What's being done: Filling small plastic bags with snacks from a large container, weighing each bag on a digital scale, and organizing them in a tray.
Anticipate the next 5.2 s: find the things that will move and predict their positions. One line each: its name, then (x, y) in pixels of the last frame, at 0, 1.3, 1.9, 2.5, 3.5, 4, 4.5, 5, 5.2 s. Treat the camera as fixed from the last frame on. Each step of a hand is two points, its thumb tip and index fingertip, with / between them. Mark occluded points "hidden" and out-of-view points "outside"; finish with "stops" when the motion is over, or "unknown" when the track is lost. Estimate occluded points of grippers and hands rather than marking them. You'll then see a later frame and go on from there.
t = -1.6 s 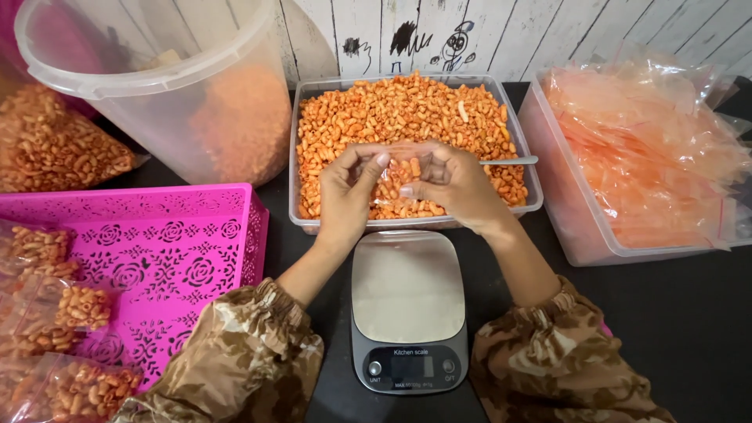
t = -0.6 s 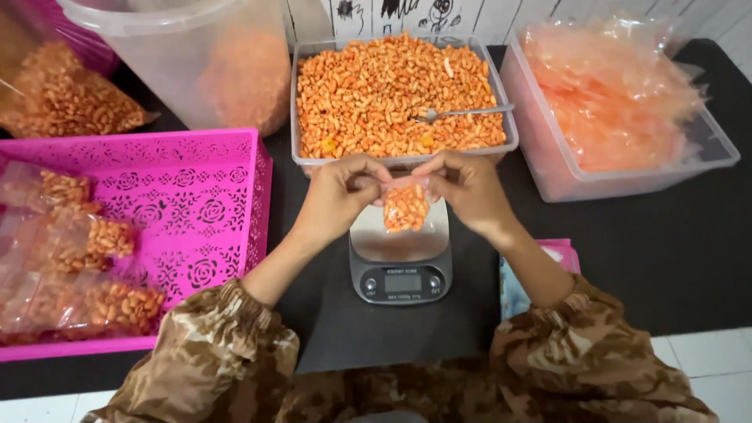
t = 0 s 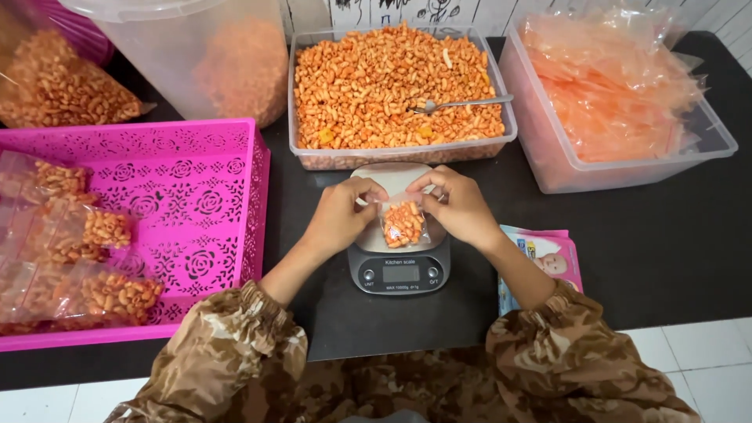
small clear zip bag of orange snacks: (402, 221) (400, 215) (394, 224) (231, 239) (90, 236) stops
left hand: (378, 206)/(386, 198) (374, 201)/(384, 176) (388, 204)/(394, 196) (211, 224)/(221, 213) (62, 239)/(31, 203) (384, 115)/(392, 85) (603, 153)/(610, 137) (624, 162)/(627, 153) (628, 163)/(631, 157)
right hand: (424, 197)/(411, 189) (432, 180)/(427, 163) (399, 198)/(399, 186) (258, 195)/(245, 191) (132, 219)/(80, 173) (436, 114)/(434, 90) (647, 161)/(643, 147) (669, 115)/(674, 108) (670, 118)/(674, 107)

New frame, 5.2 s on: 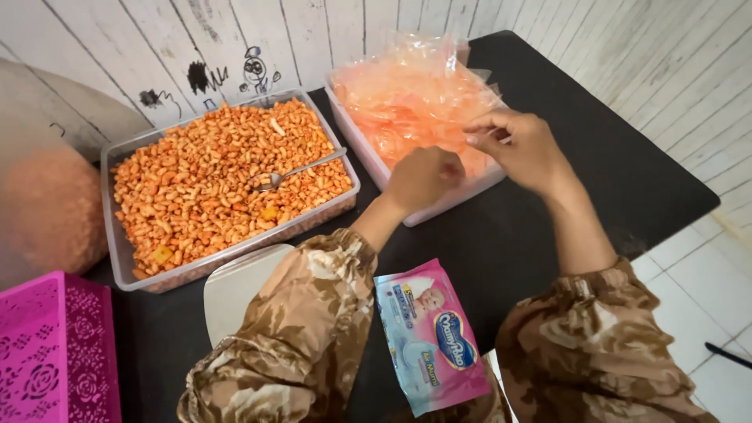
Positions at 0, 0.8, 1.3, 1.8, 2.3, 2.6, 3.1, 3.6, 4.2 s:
small clear zip bag of orange snacks: hidden (352, 118) (181, 188) (200, 211) (194, 226) (188, 224) (190, 239) (178, 238) (170, 210)
left hand: (459, 181)/(461, 174) (344, 107)/(348, 106) (167, 193)/(158, 191) (208, 212)/(186, 194) (215, 221)/(195, 207) (217, 228)/(193, 196) (236, 239)/(208, 197) (219, 225)/(203, 203) (188, 203)/(172, 184)
right hand: (466, 140)/(467, 129) (413, 148)/(410, 134) (420, 155)/(419, 152) (193, 190)/(186, 172) (209, 224)/(204, 219) (210, 212)/(195, 225) (193, 224)/(188, 224) (190, 215)/(173, 234) (333, 163)/(325, 158)

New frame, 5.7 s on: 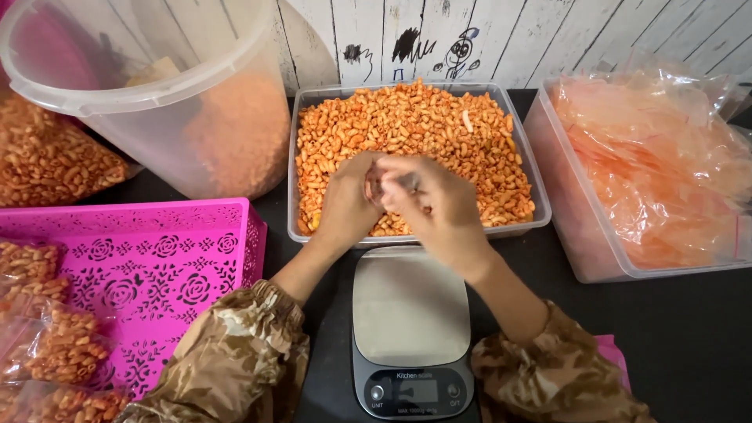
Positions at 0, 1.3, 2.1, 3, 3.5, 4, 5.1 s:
small clear zip bag of orange snacks: (374, 189) (379, 184) (357, 193) (378, 187) (369, 182) (385, 189) (412, 329)
metal spoon: (411, 183) (448, 151) (474, 158) (453, 155) (483, 159) (469, 178) (469, 178)
left hand: (394, 198)/(393, 163) (391, 196)/(383, 164) (371, 158)/(376, 139) (413, 198)/(397, 163) (384, 161)/(377, 158) (401, 171)/(387, 148) (388, 304)/(398, 298)
right hand: (386, 186)/(383, 162) (482, 126)/(488, 108) (509, 121)/(513, 102) (482, 122)/(485, 106) (512, 136)/(530, 109) (392, 188)/(393, 153) (431, 296)/(424, 300)

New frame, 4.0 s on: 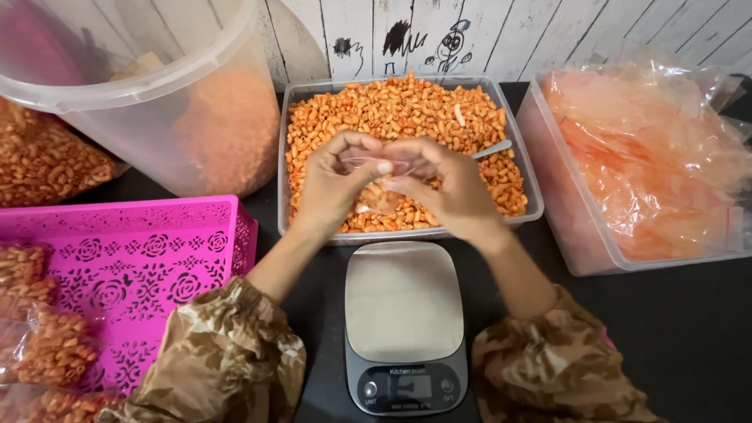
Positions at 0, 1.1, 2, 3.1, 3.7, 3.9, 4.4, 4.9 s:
small clear zip bag of orange snacks: (378, 186) (408, 327) (411, 325) (412, 327) (395, 231) (397, 229) (405, 253) (411, 329)
left hand: (395, 167)/(380, 144) (383, 302)/(394, 295) (382, 293)/(384, 266) (390, 296)/(392, 252) (421, 262)/(412, 218) (420, 259)/(413, 224) (416, 253)/(409, 236) (391, 299)/(398, 284)
right hand: (385, 184)/(386, 149) (427, 293)/(420, 297) (450, 270)/(433, 259) (419, 283)/(419, 280) (400, 246)/(401, 185) (399, 240)/(401, 200) (421, 221)/(418, 198) (420, 283)/(415, 275)

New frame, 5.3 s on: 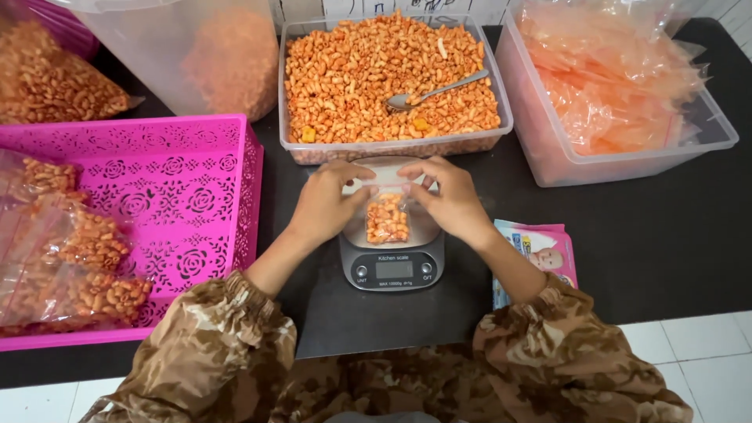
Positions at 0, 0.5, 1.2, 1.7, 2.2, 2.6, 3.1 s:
small clear zip bag of orange snacks: (387, 215) (387, 213) (387, 213) (379, 222) (254, 226) (120, 283) (86, 300)
left hand: (368, 190)/(376, 176) (366, 189)/(372, 171) (359, 184)/(363, 169) (370, 201)/(375, 181) (228, 207)/(234, 196) (96, 299)/(93, 269) (60, 303)/(46, 262)
right hand: (404, 186)/(402, 173) (416, 172)/(412, 160) (413, 173)/(411, 163) (391, 191)/(395, 181) (270, 174)/(266, 161) (123, 246)/(99, 246) (142, 272)/(95, 234)

